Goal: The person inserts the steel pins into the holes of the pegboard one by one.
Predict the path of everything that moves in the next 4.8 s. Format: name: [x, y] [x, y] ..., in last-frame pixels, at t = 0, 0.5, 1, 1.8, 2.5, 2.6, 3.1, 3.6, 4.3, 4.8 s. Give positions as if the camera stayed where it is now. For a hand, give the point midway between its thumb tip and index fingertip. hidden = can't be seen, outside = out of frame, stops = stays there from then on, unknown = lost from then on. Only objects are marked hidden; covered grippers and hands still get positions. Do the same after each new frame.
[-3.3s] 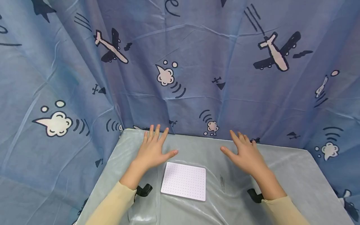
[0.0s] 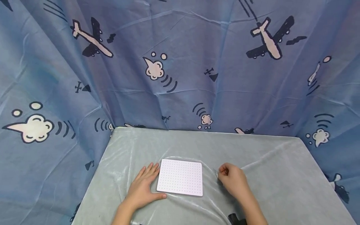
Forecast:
thin steel pin: [218, 173] [199, 169] [186, 173] [183, 174] stops
right hand: [226, 173] [207, 168] [193, 172] [191, 175] [199, 171] [206, 169] [225, 175] [225, 179] [227, 179] [226, 174]

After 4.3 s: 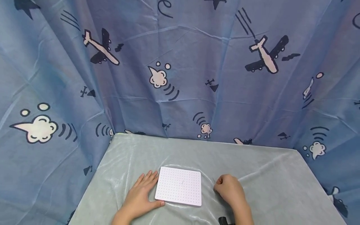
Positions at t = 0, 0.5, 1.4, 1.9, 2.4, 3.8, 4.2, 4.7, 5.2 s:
thin steel pin: hidden [215, 182] [194, 178] [186, 181] stops
right hand: [225, 188] [224, 183] [202, 177] [193, 180] [193, 181] [197, 177] [221, 168] [227, 177] [224, 185]

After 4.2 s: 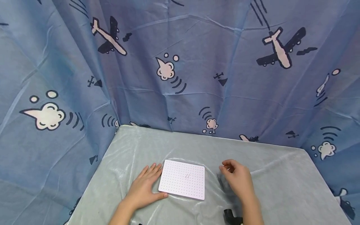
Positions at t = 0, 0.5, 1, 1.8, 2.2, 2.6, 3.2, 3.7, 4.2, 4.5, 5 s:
thin steel pin: hidden hidden hidden hidden [220, 181] [220, 175] [207, 170] [191, 176] [188, 178] stops
right hand: [226, 165] [232, 174] [228, 182] [228, 183] [228, 181] [228, 173] [215, 169] [199, 175] [196, 178] stops

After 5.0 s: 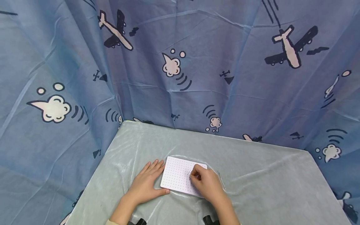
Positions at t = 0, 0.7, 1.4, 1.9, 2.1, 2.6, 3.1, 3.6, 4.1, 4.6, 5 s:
thin steel pin: hidden hidden hidden hidden hidden hidden [220, 180] [220, 179] [213, 171] [198, 174] [195, 173]
right hand: [198, 176] [198, 177] [216, 171] [226, 174] [228, 176] [229, 179] [229, 180] [228, 179] [221, 172] [206, 172] [203, 171]

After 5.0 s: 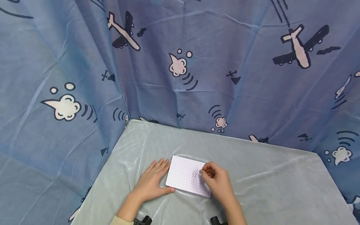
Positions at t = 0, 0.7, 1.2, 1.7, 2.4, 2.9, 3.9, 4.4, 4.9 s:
right hand: [208, 171] [206, 175] [206, 175] [212, 172] [235, 176] [234, 181] [236, 182] [236, 177] [231, 171]

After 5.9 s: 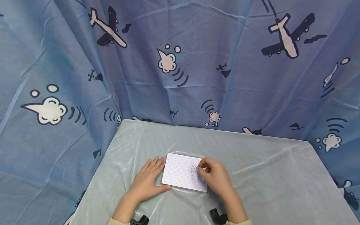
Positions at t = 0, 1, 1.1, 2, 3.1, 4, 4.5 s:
right hand: [205, 169] [205, 168] [204, 169] [206, 169] [224, 173] [230, 174] [231, 176]

